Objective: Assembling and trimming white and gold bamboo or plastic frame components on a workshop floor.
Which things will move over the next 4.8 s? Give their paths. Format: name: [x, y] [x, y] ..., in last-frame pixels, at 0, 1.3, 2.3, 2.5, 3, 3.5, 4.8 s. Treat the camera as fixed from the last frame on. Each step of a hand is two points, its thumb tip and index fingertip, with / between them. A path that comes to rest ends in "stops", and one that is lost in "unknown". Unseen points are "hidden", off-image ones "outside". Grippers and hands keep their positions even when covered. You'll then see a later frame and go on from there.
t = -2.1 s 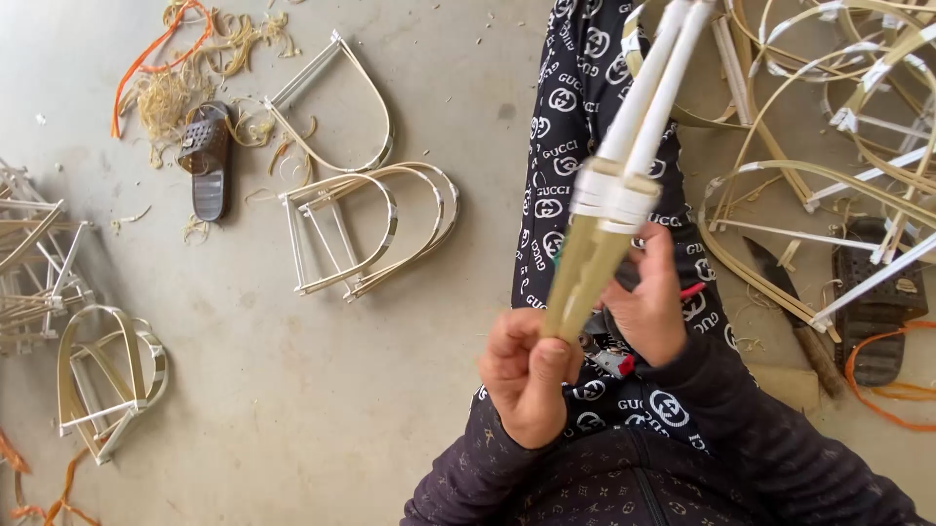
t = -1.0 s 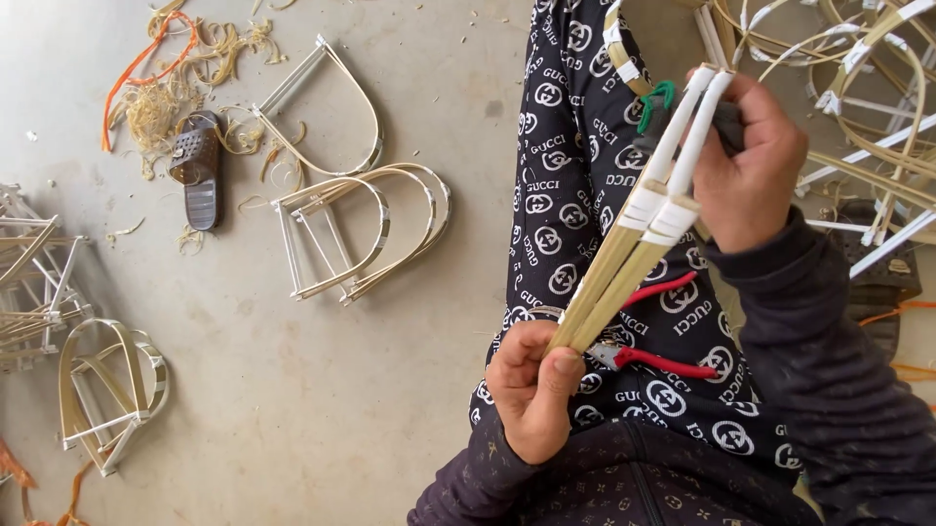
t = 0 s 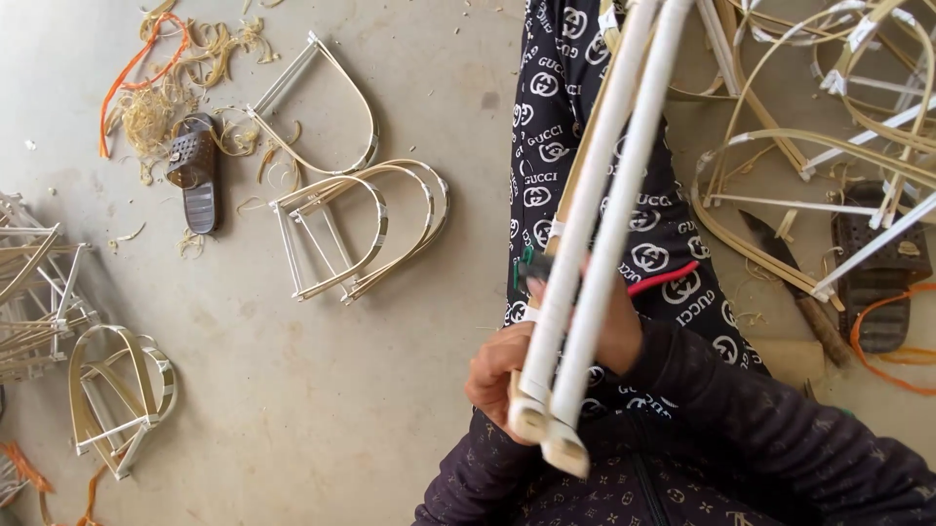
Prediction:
U-shaped bamboo frame with white crossbars: [582, 248] [541, 241] hidden hidden hidden hidden hidden
U-shaped bamboo frame with white crossbars: [329, 234] [329, 234] [428, 196] [565, 201] [592, 206] [462, 245] [593, 320]
gray and green cloth: [541, 270] [517, 286] [517, 286] [517, 286] [517, 286] [544, 252] [566, 201]
left hand: [537, 374]/[534, 359] [450, 317]/[471, 310] [461, 309]/[446, 297] [507, 347]/[492, 330] [518, 354]/[523, 302] [514, 317]/[528, 298] [550, 323]/[578, 301]
right hand: [534, 289]/[539, 282] [601, 245]/[587, 224] [610, 229]/[593, 193] [596, 237]/[579, 193] [603, 242]/[592, 224] [568, 262]/[571, 224] [590, 242]/[569, 213]

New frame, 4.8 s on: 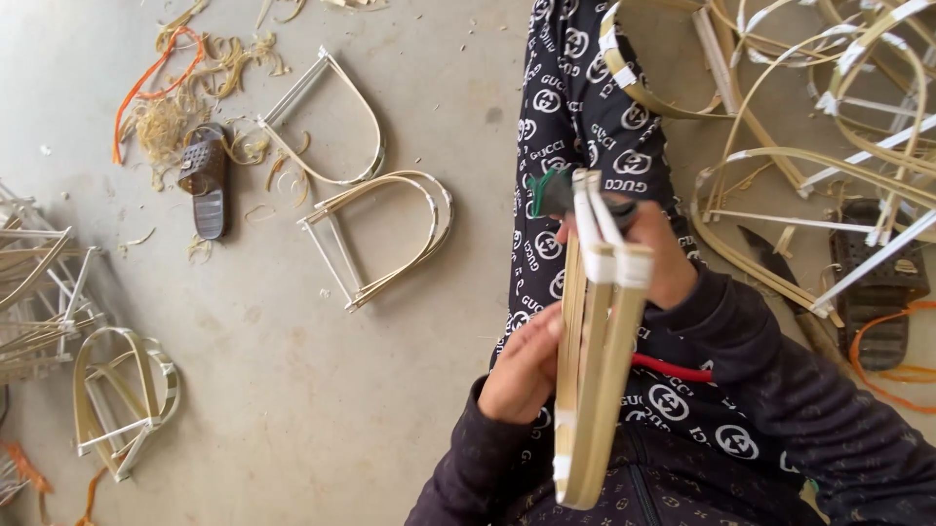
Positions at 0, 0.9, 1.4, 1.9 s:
U-shaped bamboo frame with white crossbars: [597, 321] [661, 287] [552, 248] [620, 248]
gray and green cloth: [578, 197] [553, 299] [609, 254] [576, 263]
left hand: [554, 323]/[582, 303] [557, 416]/[558, 377] [496, 385]/[507, 366] [547, 391]/[557, 378]
right hand: [596, 245]/[575, 217] [539, 301]/[538, 291] [587, 265]/[578, 250] [562, 257]/[573, 262]

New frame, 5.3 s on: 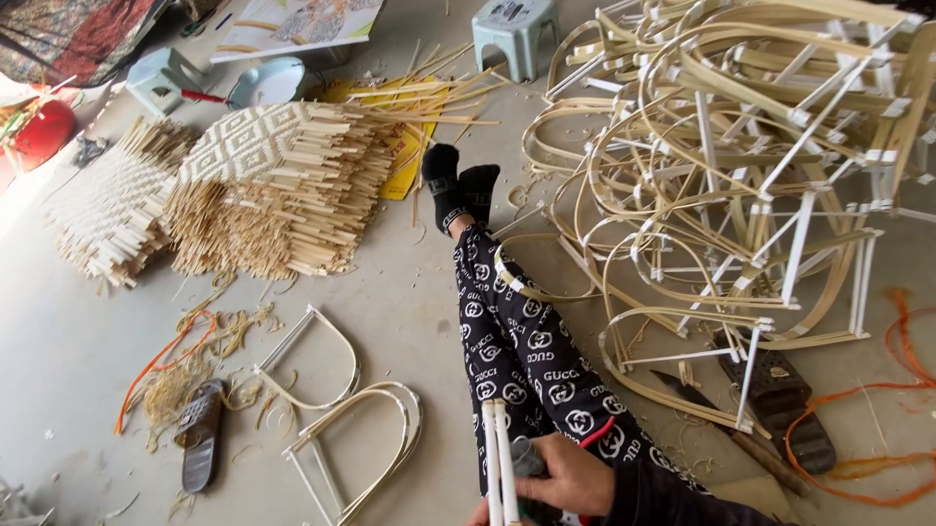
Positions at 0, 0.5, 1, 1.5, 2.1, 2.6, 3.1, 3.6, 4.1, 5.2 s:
U-shaped bamboo frame with white crossbars: [500, 468] [509, 523] [509, 436] outside outside [513, 524] outside outside outside hidden
gray and green cloth: [526, 460] [534, 408] [506, 417] stops
red-handled pruning shears: [592, 438] [592, 438] [592, 438] [592, 438] [566, 477] [582, 457] [581, 475] [585, 521] [594, 525] [565, 522]
right hand: [508, 485]/[505, 478] [547, 433]/[541, 388] [547, 421]/[527, 406] [554, 505]/[546, 488] [549, 525]/[525, 494] [598, 486]/[578, 427] [626, 497]/[601, 432] outside/[575, 472] outside/[590, 491] [617, 398]/[605, 382]

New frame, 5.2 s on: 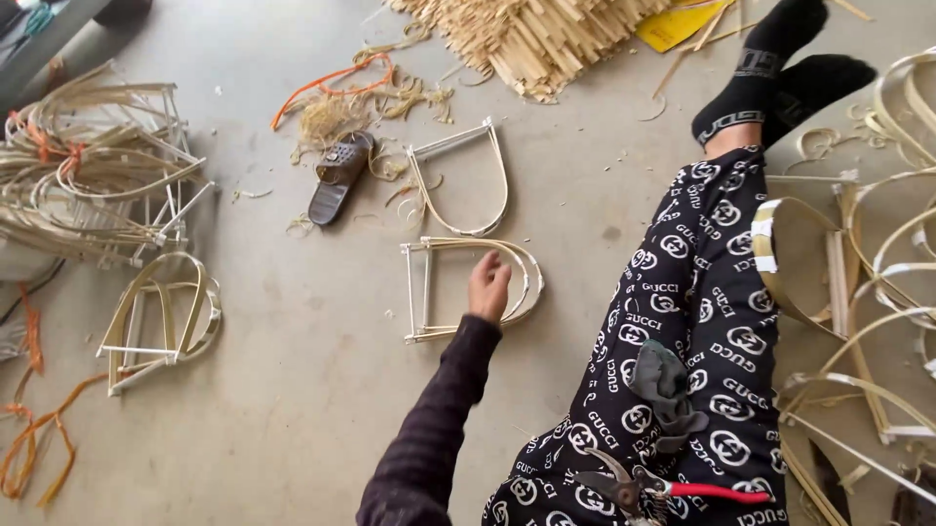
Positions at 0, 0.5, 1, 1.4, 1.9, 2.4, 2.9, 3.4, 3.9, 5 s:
U-shaped bamboo frame with white crossbars: [461, 178] [456, 208] [518, 183] [788, 371] [838, 460] [874, 451] [575, 378] [610, 439] [592, 469] [641, 428]
red-handled pruning shears: [646, 491] [646, 491] [646, 491] [646, 491] [646, 491] [646, 491] [646, 491] [646, 491] [655, 517] [815, 469]
left hand: [506, 268]/[495, 252] [485, 246]/[489, 239] [499, 302]/[512, 291] [649, 475]/[659, 469] [716, 516]/[713, 509] outside [647, 403]/[664, 380] [654, 352]/[667, 330] [615, 348]/[635, 333] [572, 339]/[579, 295]
right hand: [785, 435]/[779, 408] [671, 439]/[663, 423] [712, 438]/[696, 416] [713, 403]/[709, 369] [699, 402]/[705, 393] [747, 418]/[752, 403] [666, 434]/[663, 421] [631, 473]/[621, 464] outside/[674, 468] [767, 487]/[769, 420]

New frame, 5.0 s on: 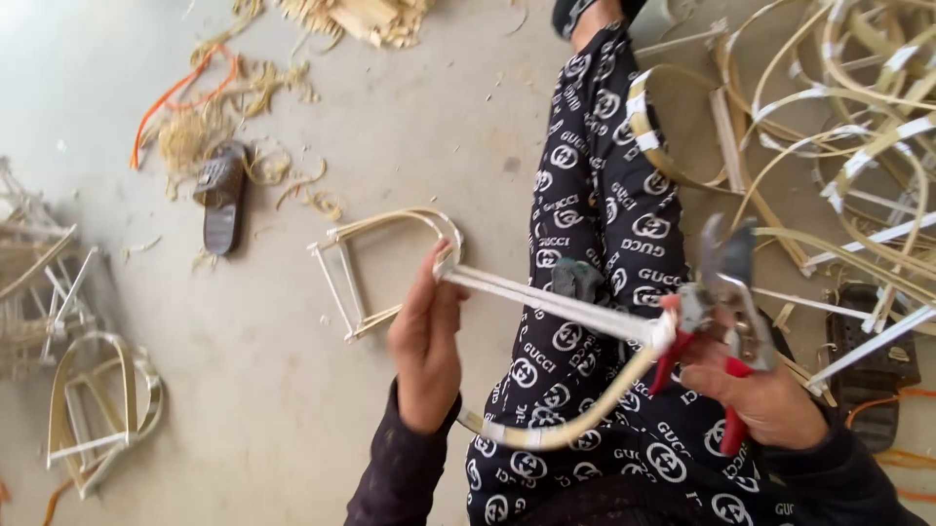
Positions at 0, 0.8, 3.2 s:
U-shaped bamboo frame with white crossbars: [548, 351] [639, 427] hidden
red-handled pruning shears: [720, 324] [713, 328] [639, 326]
left hand: [459, 291]/[450, 246] [641, 336]/[659, 320] [607, 312]/[609, 297]
right hand: [678, 358]/[670, 295] [679, 374]/[682, 310] [631, 368]/[620, 359]

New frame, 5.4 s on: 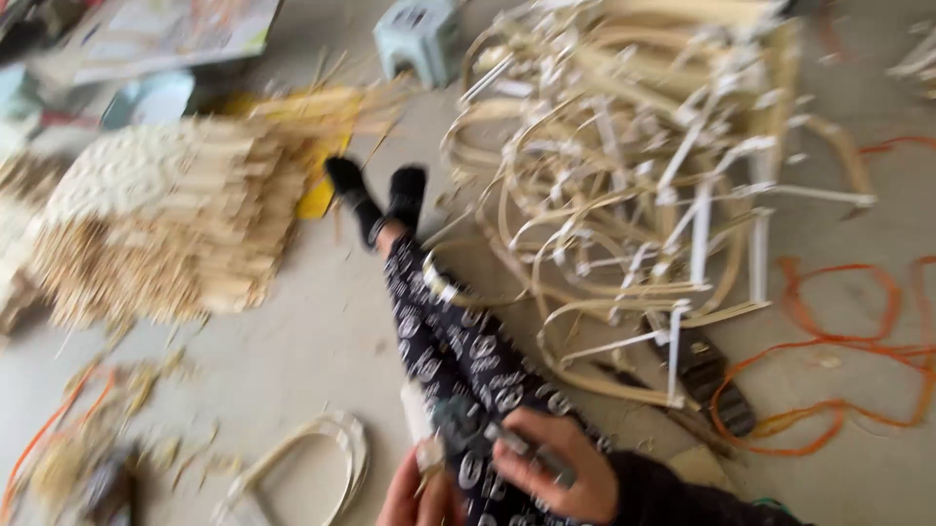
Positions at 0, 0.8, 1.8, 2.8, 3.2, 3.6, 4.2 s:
U-shaped bamboo frame with white crossbars: hidden [439, 455] outside outside outside outside outside
gray and green cloth: [461, 424] [461, 424] [461, 424] [461, 424] [461, 424] [461, 424] [490, 458]
red-handled pruning shears: [526, 450] [515, 444] [593, 387] [545, 495] [530, 503] outside outside
right hand: [504, 458]/[515, 434] [497, 447]/[493, 417] [577, 423]/[559, 381] [565, 511]/[531, 457] [543, 511]/[529, 482] outside/[478, 475] [515, 475]/[506, 436]

